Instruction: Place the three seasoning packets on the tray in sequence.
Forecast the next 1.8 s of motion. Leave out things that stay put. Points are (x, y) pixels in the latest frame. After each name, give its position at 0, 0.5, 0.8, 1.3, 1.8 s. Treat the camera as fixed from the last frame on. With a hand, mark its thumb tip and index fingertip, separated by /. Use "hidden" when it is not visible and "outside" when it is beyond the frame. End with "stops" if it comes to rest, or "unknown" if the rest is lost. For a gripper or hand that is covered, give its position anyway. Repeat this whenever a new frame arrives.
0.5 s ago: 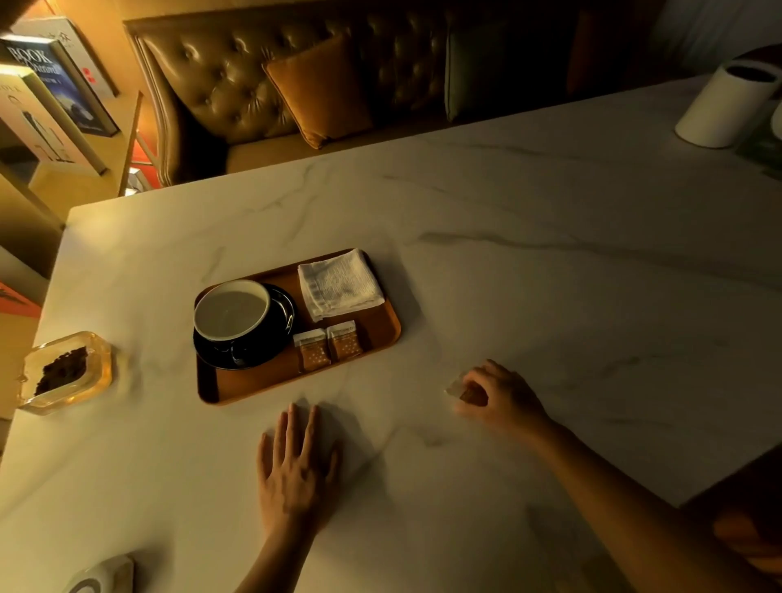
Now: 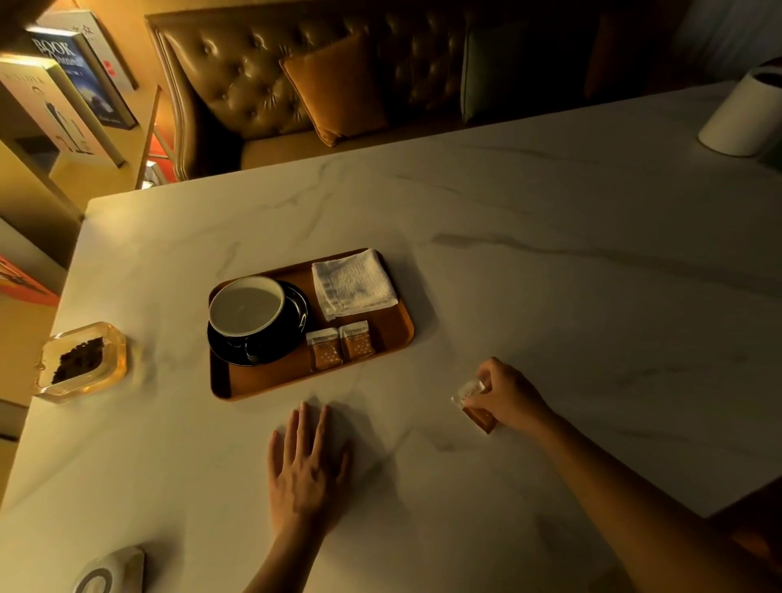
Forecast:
small clear packet of orange-brown seasoning: (477, 407) (427, 357) (396, 330) (386, 335) (383, 332)
left hand: (351, 442)/(314, 401) (351, 442)/(317, 400) (352, 440)/(321, 395) (352, 445)/(325, 414) (351, 441)/(323, 399)
right hand: (465, 394)/(478, 375) (422, 334)/(428, 338) (391, 309)/(396, 313) (383, 318)/(390, 319) (386, 329)/(390, 300)

